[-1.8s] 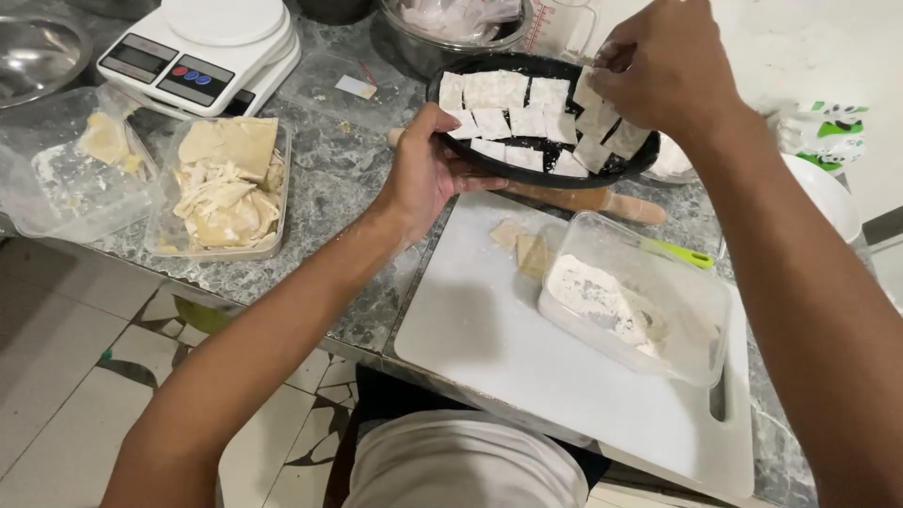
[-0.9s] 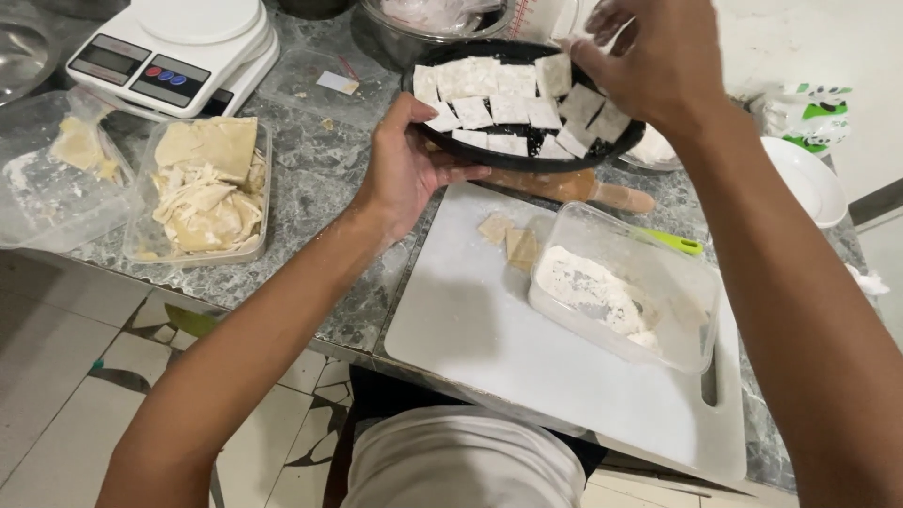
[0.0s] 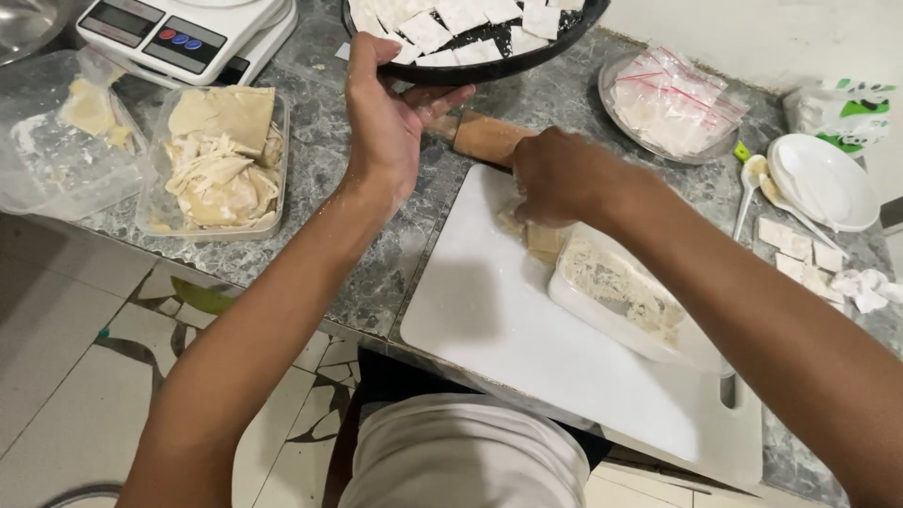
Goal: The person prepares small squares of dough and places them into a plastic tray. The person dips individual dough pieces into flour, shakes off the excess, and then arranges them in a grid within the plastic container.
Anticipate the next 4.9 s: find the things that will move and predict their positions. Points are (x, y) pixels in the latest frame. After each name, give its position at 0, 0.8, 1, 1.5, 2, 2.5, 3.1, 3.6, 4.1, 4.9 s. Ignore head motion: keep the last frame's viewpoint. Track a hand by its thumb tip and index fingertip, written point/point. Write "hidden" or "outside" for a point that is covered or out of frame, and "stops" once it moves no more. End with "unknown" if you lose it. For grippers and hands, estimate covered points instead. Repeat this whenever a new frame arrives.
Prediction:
black round tray: (473, 20) (484, 33) (486, 34) (492, 27) (494, 31) (498, 31) (500, 31) (501, 37) stops
small dough square: hidden hidden hidden (563, 3) (564, 6) (570, 9) (573, 9) (574, 16) (576, 15) (573, 22)
small dough square: (512, 220) (582, 186) (649, 241) (622, 283) (638, 282) (636, 294) (650, 270) (638, 277) (634, 276) (634, 262)
left hand: (393, 55)/(404, 63) (402, 55)/(406, 64) (402, 57)/(406, 71) (405, 61)/(406, 67) (408, 62)/(408, 70) (414, 60)/(409, 70) (413, 61)/(410, 72) (411, 63)/(413, 71) stops
right hand: (519, 222)/(527, 192) (594, 176)/(601, 201) (669, 231)/(649, 243) (631, 275)/(603, 265) (635, 273)/(632, 266) (642, 280)/(620, 268) (656, 279)/(643, 262) (646, 280)/(631, 274) (643, 283)/(629, 258) (652, 288)/(653, 259)

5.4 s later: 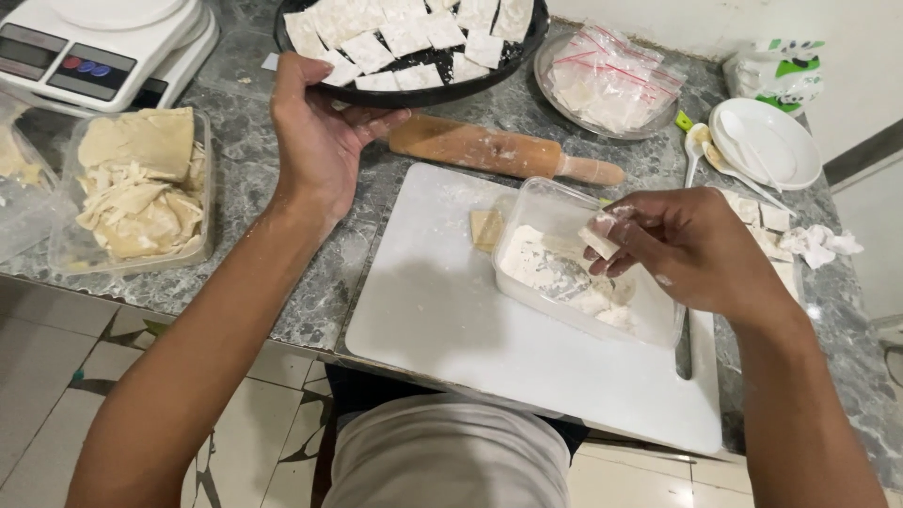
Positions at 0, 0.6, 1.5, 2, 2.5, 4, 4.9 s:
black round tray: (411, 40) (412, 38) (414, 39) (415, 38) (466, 68) (385, 31) (400, 35)
small dough square: (477, 13) (478, 10) (478, 11) (478, 9) (498, 29) (436, 5) (471, 15)
small dough square: (600, 237) (593, 243) (604, 238) (582, 244) (592, 113) (411, 43) (437, 52)
small dough square: (484, 227) (484, 227) (484, 227) (484, 227) (484, 227) (465, 221) (598, 292)
left hand: (317, 72)/(325, 86) (323, 77)/(328, 87) (320, 75)/(329, 83) (326, 75)/(329, 86) (376, 95)/(382, 108) (302, 65)/(311, 75) (318, 71)/(318, 79)
right hand: (599, 229)/(591, 249) (585, 247)/(584, 262) (587, 276)/(595, 253) (599, 256)/(578, 216) (611, 103)/(608, 92) (466, 218)/(456, 206) (618, 266)/(601, 258)

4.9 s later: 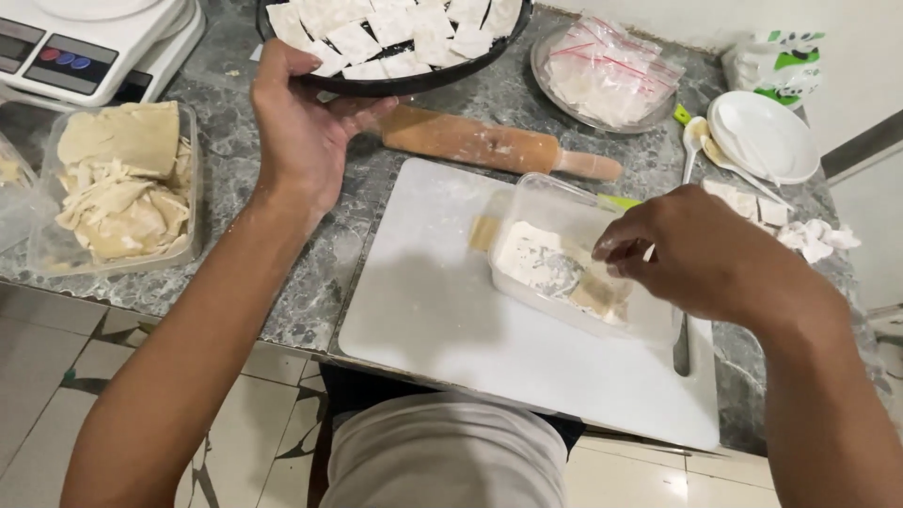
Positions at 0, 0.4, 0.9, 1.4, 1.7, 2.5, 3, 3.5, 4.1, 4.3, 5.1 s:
black round tray: (395, 30) (396, 32) (396, 36) (397, 33) (398, 31) (401, 34) (407, 36) (412, 43) stops
small dough square: (468, 8) (469, 11) (468, 15) (470, 11) (471, 11) (474, 13) (481, 17) (484, 26) stops
small dough square: (433, 47) (433, 49) (432, 51) (434, 50) (435, 51) (437, 55) (443, 59) stops
small dough square: (598, 292) (592, 294) (606, 298) (594, 294) (587, 286) (567, 249) (569, 247) (580, 246) (579, 253) (580, 244) (595, 239)
left hand: (309, 67)/(310, 75) (310, 71)/(309, 76) (311, 69)/(312, 77) (307, 65)/(312, 76) (311, 70)/(312, 80) (314, 68)/(318, 79) (317, 70)/(323, 79) (327, 70)/(330, 85) stops
right hand: (618, 267)/(601, 258) (607, 285)/(573, 278) (632, 295)/(620, 282) (613, 298)/(583, 287) (587, 279)/(583, 283) (575, 246)/(568, 245) (569, 238)/(575, 260) (564, 262)/(556, 248) (570, 275)/(553, 238) (566, 257)/(555, 242) (574, 259)/(572, 248)

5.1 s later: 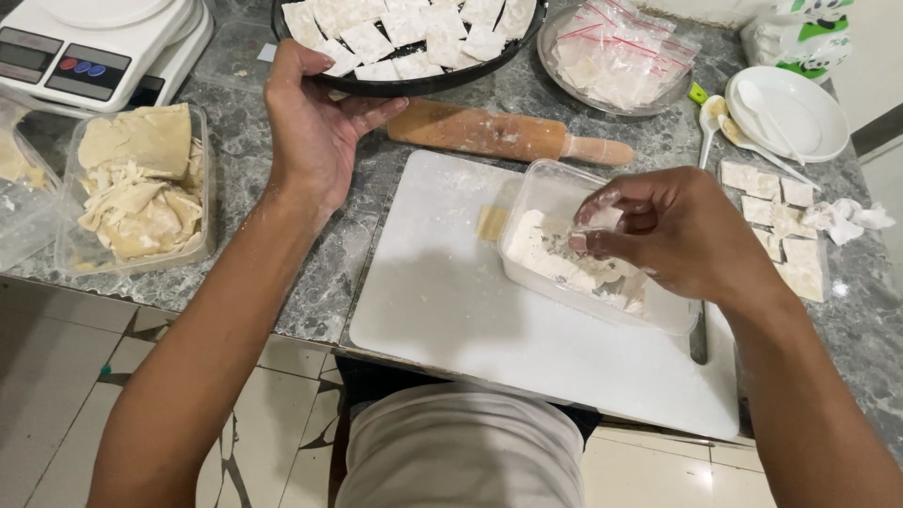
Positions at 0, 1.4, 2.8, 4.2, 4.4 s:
black round tray: (409, 31) (426, 33) (464, 62) (399, 25) (402, 30)
small dough square: (483, 10) (497, 24) hidden (459, 10) (464, 13)
small dough square: (443, 48) (457, 65) hidden (428, 52) (432, 55)
small dough square: (601, 222) (596, 215) (383, 83) (325, 59) (328, 60)
small dough square: (494, 223) (494, 223) (494, 223) (502, 158) (568, 167)
left hand: (321, 64)/(323, 74) (339, 68)/(347, 80) (356, 74)/(378, 78) (303, 58)/(329, 50) (308, 54)/(333, 57)
right hand: (580, 243)/(578, 232) (589, 217)/(595, 212) (393, 90)/(419, 78) (488, 146)/(494, 149) (564, 169)/(565, 159)

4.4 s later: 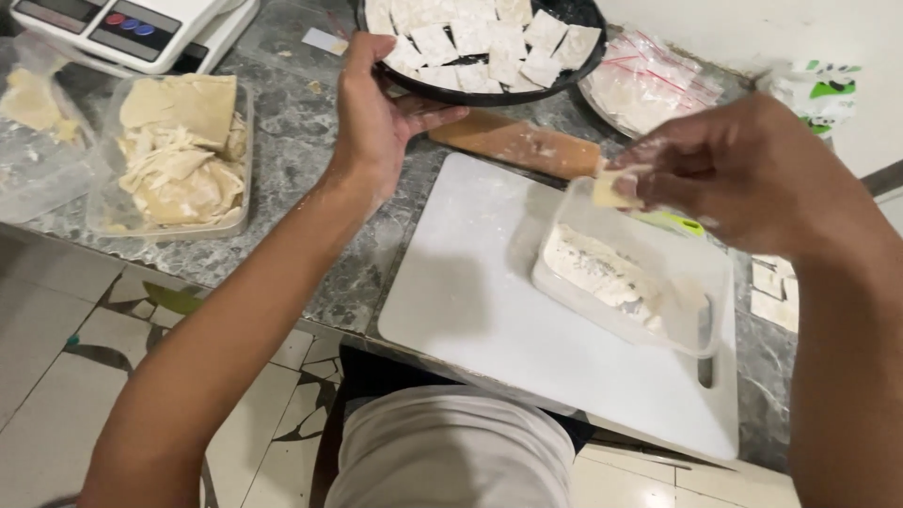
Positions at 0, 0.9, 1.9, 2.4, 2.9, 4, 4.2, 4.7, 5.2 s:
black round tray: (481, 38) (483, 37) (492, 47) stops
small dough square: (545, 31) (553, 32) (564, 42) stops
small dough square: (505, 66) (509, 66) (519, 74) stops
small dough square: (404, 56) (408, 56) (419, 60) stops
small dough square: (617, 189) (591, 278) (631, 287) (610, 284) (646, 246) (597, 280) (598, 285) (617, 273) (598, 282)
left hand: (389, 48)/(406, 55) (393, 51)/(397, 50) (398, 53)/(402, 60) stops
right hand: (621, 191)/(619, 181) (619, 277)/(599, 281) (628, 284)/(618, 267) (604, 293)/(597, 275) (661, 244)/(657, 256) (610, 274)/(600, 268) (612, 294)/(617, 285) (623, 251)/(620, 241) (640, 283)/(616, 261)

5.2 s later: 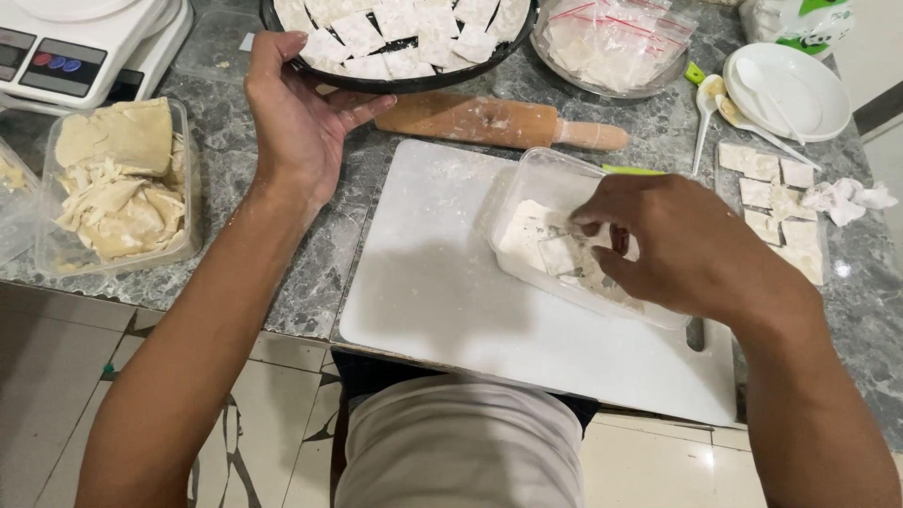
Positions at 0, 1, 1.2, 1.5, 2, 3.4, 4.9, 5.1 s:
small dough square: (559, 255) (563, 261) (558, 241) (574, 238) (593, 225) (582, 219) (578, 215) (572, 227)
right hand: (602, 251)/(576, 231) (563, 267)/(553, 252) (563, 238)/(599, 266) (578, 238)/(573, 239) (570, 250)/(576, 236) (566, 250)/(568, 226) (587, 198)/(566, 205) (578, 230)/(567, 207)

